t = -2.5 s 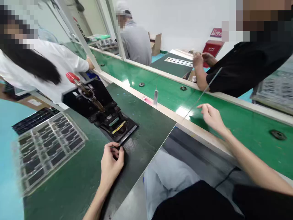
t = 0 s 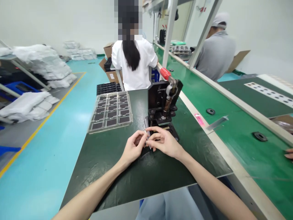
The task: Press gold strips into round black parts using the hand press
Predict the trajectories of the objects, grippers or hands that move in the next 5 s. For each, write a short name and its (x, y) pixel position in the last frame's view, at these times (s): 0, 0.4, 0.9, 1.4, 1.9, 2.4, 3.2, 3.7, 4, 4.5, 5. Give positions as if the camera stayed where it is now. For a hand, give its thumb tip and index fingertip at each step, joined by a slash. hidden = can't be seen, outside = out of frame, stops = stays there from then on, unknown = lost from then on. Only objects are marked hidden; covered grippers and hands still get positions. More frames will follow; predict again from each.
round black plastic part: (211, 111) (211, 111) (211, 111) (225, 119) (230, 120) (208, 135) (162, 166) (162, 165) (162, 165) (163, 162) (159, 161)
thin pale pick stick: (146, 131) (146, 135) (139, 125) (138, 126) (139, 126) (144, 130) (152, 139) (152, 138) (152, 138) (162, 150) (175, 135)
left hand: (150, 135)/(148, 138) (150, 136)/(147, 138) (142, 128)/(140, 127) (141, 132)/(139, 128) (144, 133)/(140, 129) (149, 138)/(147, 136) (154, 142)/(153, 141) (155, 145)/(155, 142) (155, 144)/(154, 142) (162, 154)/(159, 148) (165, 159)/(162, 148)
right hand: (145, 144)/(144, 132) (149, 144)/(143, 133) (256, 113)/(249, 109) (213, 118)/(214, 115) (224, 117)/(223, 114) (186, 166)/(179, 164) (165, 170)/(159, 164) (165, 168)/(161, 162) (166, 168)/(161, 163) (170, 161)/(166, 155) (178, 134)/(176, 134)

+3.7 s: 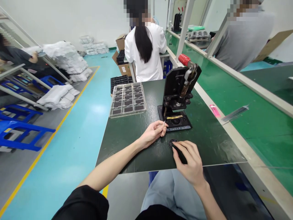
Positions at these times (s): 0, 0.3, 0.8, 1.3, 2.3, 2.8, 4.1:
thin pale pick stick: (165, 122) (165, 123) (174, 133) (187, 120) (180, 114) (179, 115) (176, 115)
left hand: (168, 127)/(167, 127) (168, 126)/(167, 127) (174, 135)/(170, 132) (176, 141)/(174, 132) (179, 154)/(178, 139) stops
right hand: (176, 149)/(172, 144) (176, 149)/(172, 144) (180, 143)/(177, 138) (190, 120)/(188, 120) (183, 115)/(180, 115) (182, 115)/(180, 116) (178, 116)/(176, 119)

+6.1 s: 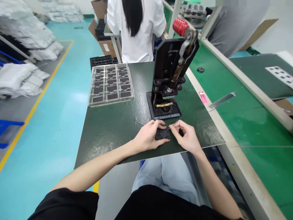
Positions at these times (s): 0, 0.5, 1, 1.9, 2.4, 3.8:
thin pale pick stick: (169, 127) (167, 128) (170, 127) (171, 108) (168, 104) (167, 128)
left hand: (169, 142)/(165, 127) (168, 141)/(165, 127) (169, 140)/(163, 129) (170, 148)/(165, 127) (170, 144)/(166, 128) (170, 144)/(165, 127)
right hand: (170, 126)/(173, 132) (170, 128)/(173, 134) (173, 126)/(176, 132) (175, 113)/(172, 110) (170, 103)/(169, 105) (170, 126)/(171, 132)

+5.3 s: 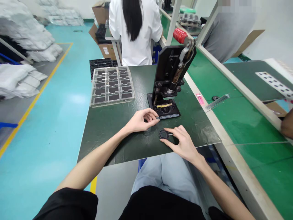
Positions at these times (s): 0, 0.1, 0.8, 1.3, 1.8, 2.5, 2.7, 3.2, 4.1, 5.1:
round black plastic part: (163, 134) (167, 131) (167, 109) (166, 109) (166, 109) (166, 109) (166, 109) (164, 108) (259, 106) (259, 106)
round black plastic part: (215, 98) (215, 98) (215, 98) (215, 98) (215, 98) (215, 98) (215, 98) (215, 98) (215, 98) (182, 138)
red-handled press lever: (180, 35) (180, 35) (180, 35) (180, 35) (208, 68) (188, 44) (180, 35) stops
left hand: (161, 122)/(157, 119) (159, 118)/(155, 118) (157, 119)/(156, 120) (158, 123)/(157, 107) (157, 122)/(158, 106) (157, 121)/(159, 106) (156, 122)/(158, 106) (153, 120)/(157, 104) (152, 119)/(157, 104) (161, 129)/(165, 120)
right hand: (162, 140)/(163, 130) (165, 135)/(166, 126) (167, 113)/(167, 105) unknown

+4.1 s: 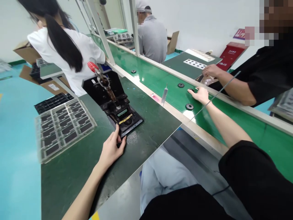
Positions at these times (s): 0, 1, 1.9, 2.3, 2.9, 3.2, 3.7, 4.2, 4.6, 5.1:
round black plastic part: (190, 107) (153, 142) (139, 146) (140, 148) (139, 145) stops
left hand: (125, 138)/(121, 122) (134, 144)/(134, 134) (143, 149)/(141, 137) (142, 153)/(144, 140) (144, 147)/(136, 139) (145, 149)/(138, 139) stops
right hand: (188, 91)/(193, 91) (152, 144)/(151, 141) (130, 115)/(133, 120) (129, 117)/(131, 121) (130, 119)/(130, 120) (131, 118)/(133, 121) (130, 118)/(134, 121) stops

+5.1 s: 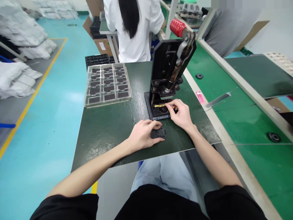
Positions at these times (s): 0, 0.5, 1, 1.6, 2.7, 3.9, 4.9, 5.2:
round black plastic part: (159, 133) (160, 132) (160, 131) (159, 132) (162, 131) (162, 132) (164, 130) (168, 122)
thin pale pick stick: (165, 105) (182, 99) (164, 126) (162, 127) (178, 122) (163, 126) hidden hidden
left hand: (163, 139)/(161, 127) (163, 138)/(159, 121) (163, 138)/(159, 120) (164, 138)/(159, 121) (167, 141)/(161, 122) (166, 139)/(161, 123) (162, 126)/(157, 119) (155, 117)/(152, 119)
right hand: (167, 104)/(168, 109) (180, 101)/(179, 106) (165, 125)/(168, 130) (163, 127)/(165, 133) (184, 120)/(178, 109) (164, 125)/(166, 129) (164, 137)/(163, 125) (168, 128)/(166, 117)

